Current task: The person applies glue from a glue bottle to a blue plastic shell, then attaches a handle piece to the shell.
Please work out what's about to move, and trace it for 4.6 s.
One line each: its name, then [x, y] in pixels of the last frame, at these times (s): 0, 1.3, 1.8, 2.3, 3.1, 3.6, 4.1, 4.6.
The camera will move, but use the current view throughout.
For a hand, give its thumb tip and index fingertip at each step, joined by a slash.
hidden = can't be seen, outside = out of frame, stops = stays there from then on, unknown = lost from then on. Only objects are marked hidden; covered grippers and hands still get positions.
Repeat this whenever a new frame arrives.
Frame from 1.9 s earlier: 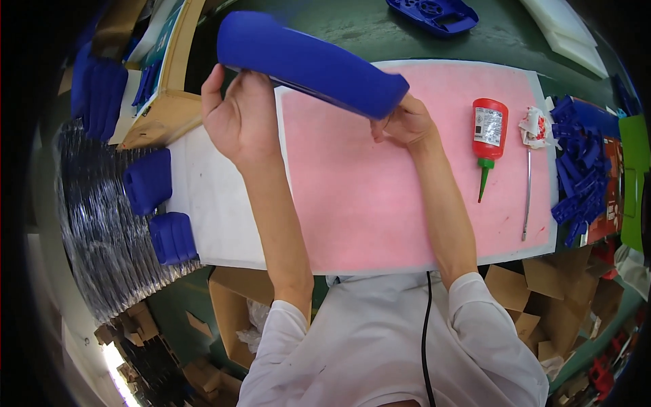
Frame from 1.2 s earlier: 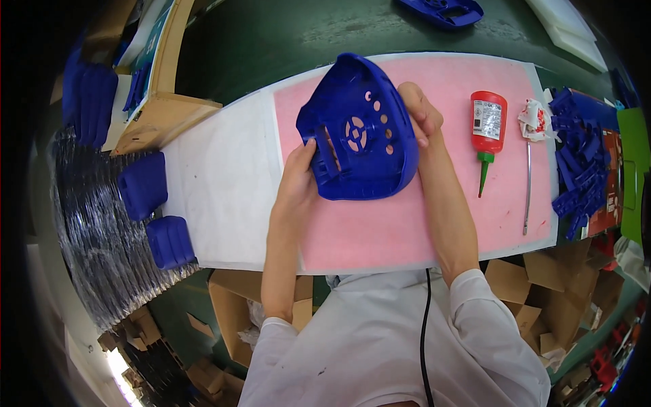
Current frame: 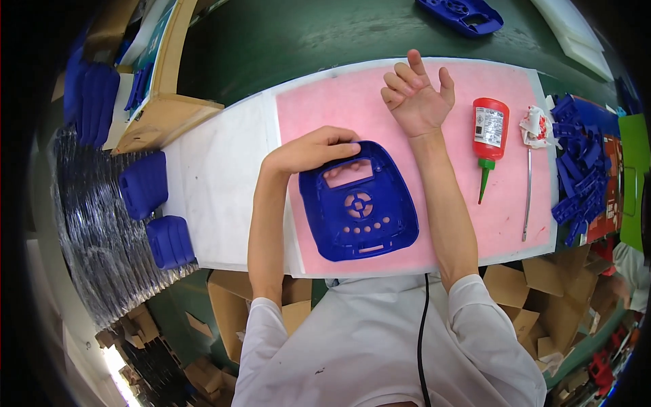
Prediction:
blue plastic shell: [358, 201] [384, 174] [386, 172] [376, 165] [369, 163] stops
red glue bottle with green nozzle: [489, 132] [492, 131] [474, 87] [443, 66] [397, 65] [386, 72] stops
left hand: [360, 148]/[363, 158] [341, 132]/[341, 120] [340, 134]/[344, 119] [332, 128]/[334, 112] [329, 129]/[331, 115] [330, 125]/[333, 110] [330, 123]/[334, 108] unknown
right hand: [449, 69]/[414, 49] [486, 128]/[516, 140] [495, 72]/[467, 75] [474, 68]/[434, 48] [415, 73]/[411, 43] [403, 80]/[401, 44] stops

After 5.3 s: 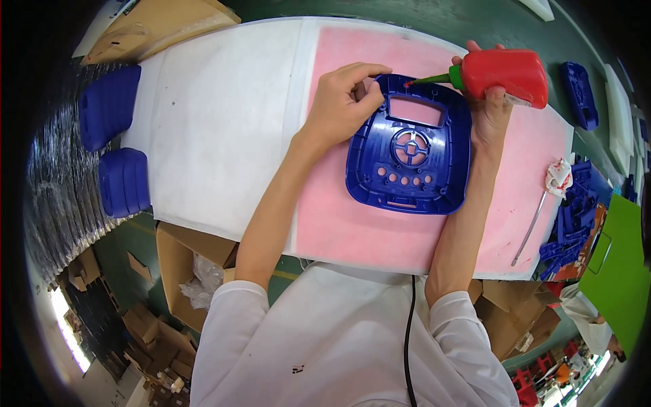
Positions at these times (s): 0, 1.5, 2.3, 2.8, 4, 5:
red glue bottle with green nozzle: [498, 76] [554, 123] [525, 90] hidden [521, 92] [546, 110]
right hand: [498, 94]/[496, 50] [568, 163]/[556, 102] [530, 112]/[522, 64] unknown

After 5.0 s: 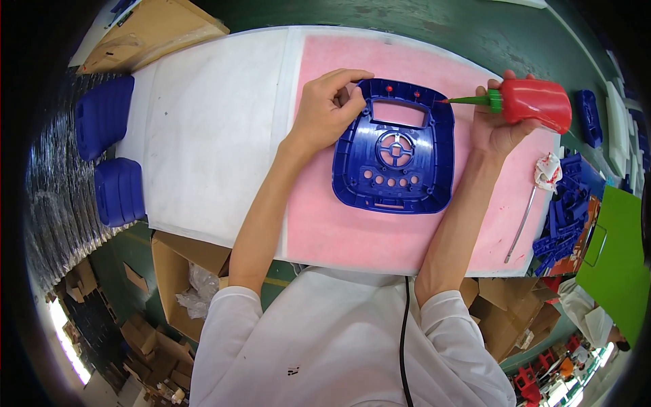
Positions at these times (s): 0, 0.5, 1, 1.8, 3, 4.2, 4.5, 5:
red glue bottle with green nozzle: [529, 103] [545, 129] [503, 109] [519, 143] stops
blue plastic handle piece: hidden hidden hidden hidden [436, 92] [400, 93] stops
left hand: [360, 96]/[369, 80] [358, 95]/[367, 80] [347, 90]/[359, 75] [346, 85]/[357, 74] [365, 98]/[374, 80] [374, 96]/[367, 92] [377, 99]/[368, 95] [377, 100]/[372, 83]
right hand: [535, 128]/[523, 76] [561, 162]/[549, 111] [500, 95]/[498, 114] [548, 227]/[551, 226] [410, 113]/[445, 56] [426, 110]/[428, 88] [422, 111]/[425, 89] [423, 113]/[423, 93]

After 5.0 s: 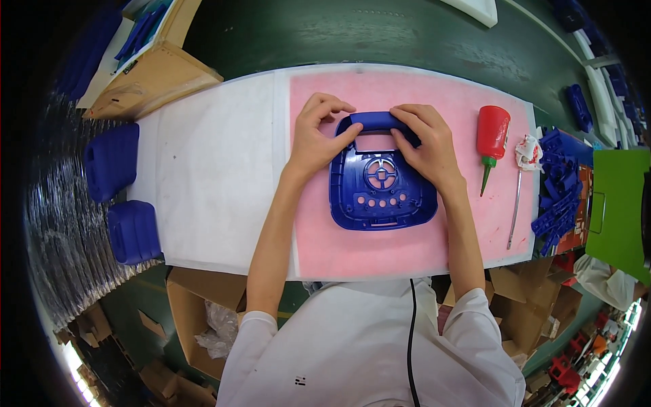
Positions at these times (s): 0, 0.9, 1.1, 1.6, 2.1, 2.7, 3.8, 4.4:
left hand: [359, 126]/[351, 112] [359, 130]/[356, 115] [358, 128]/[352, 116] [355, 121]/[353, 115] [329, 102]/[343, 96] [359, 129]/[358, 114] [357, 137]/[358, 118] [357, 137]/[351, 117]
right hand: [400, 130]/[396, 112] [396, 130]/[394, 113] [396, 129]/[393, 111] [400, 131]/[397, 95] [355, 113]/[366, 62] [387, 124]/[390, 102] [388, 129]/[389, 114] [390, 128]/[393, 112]

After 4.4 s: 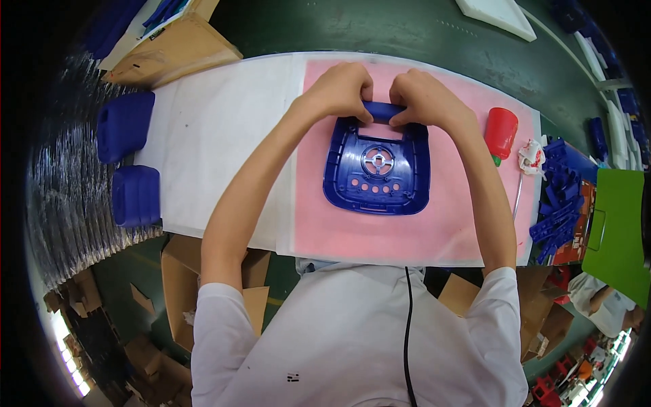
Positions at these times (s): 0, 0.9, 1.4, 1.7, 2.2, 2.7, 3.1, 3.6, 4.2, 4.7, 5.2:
blue plastic shell: [377, 161] [463, 31] stops
red glue bottle with green nozzle: [500, 134] [500, 134] [500, 134] [500, 134] [500, 134] [500, 134] [500, 134] [500, 134] [505, 113] [469, 107] [471, 108]
blue plastic shell: [131, 196] [131, 196] [135, 196] [86, 181] [405, 190] [409, 171] [403, 169] [409, 167] [404, 167] stops
left hand: [365, 122]/[361, 103] [165, 144]/[159, 144] [133, 193]/[118, 197] [90, 184]/[77, 186] [413, 125]/[403, 132] [368, 118]/[373, 98] [365, 128]/[364, 122] [377, 125]/[368, 126] [374, 123]/[368, 121] [372, 118]/[368, 118] [370, 117]/[365, 119]
right hand: [397, 116]/[401, 102] [419, 75]/[416, 93] [422, 83]/[416, 93] [419, 81]/[412, 90] [458, 79]/[439, 72] [455, 79]/[440, 68] [453, 82]/[437, 74] [571, 106]/[554, 93] [508, 110]/[492, 111] [463, 106]/[468, 90] [470, 105]/[471, 90]

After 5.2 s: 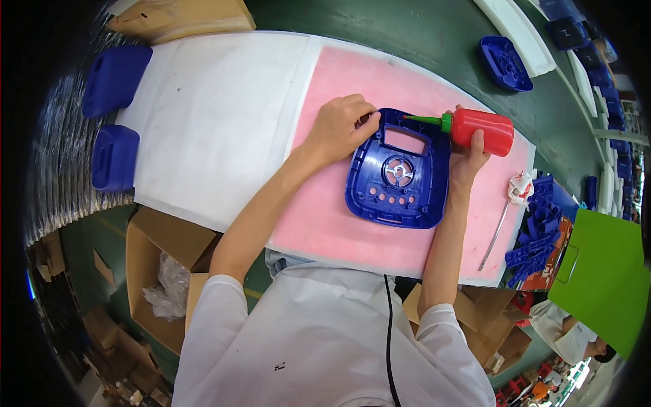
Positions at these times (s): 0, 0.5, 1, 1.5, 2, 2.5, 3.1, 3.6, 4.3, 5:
red glue bottle with green nozzle: [479, 131] [477, 131] [477, 130] [477, 133] [471, 133] [498, 145] [489, 142] [490, 144] [523, 170] [485, 178]
left hand: [378, 118]/[371, 119] [379, 118]/[371, 120] [378, 118]/[371, 118] [377, 118]/[370, 117] [377, 118]/[371, 117] [375, 117]/[369, 117] [374, 116]/[369, 115] [374, 116]/[369, 116] [373, 116]/[366, 116] [366, 111]/[361, 111]
right hand: [478, 129]/[480, 113] [473, 124]/[480, 113] [474, 124]/[480, 112] [470, 125]/[481, 114] [465, 127]/[481, 115] [499, 140]/[505, 131] [485, 135]/[499, 129] [487, 139]/[507, 131] [544, 172]/[525, 155] [541, 214]/[542, 210]

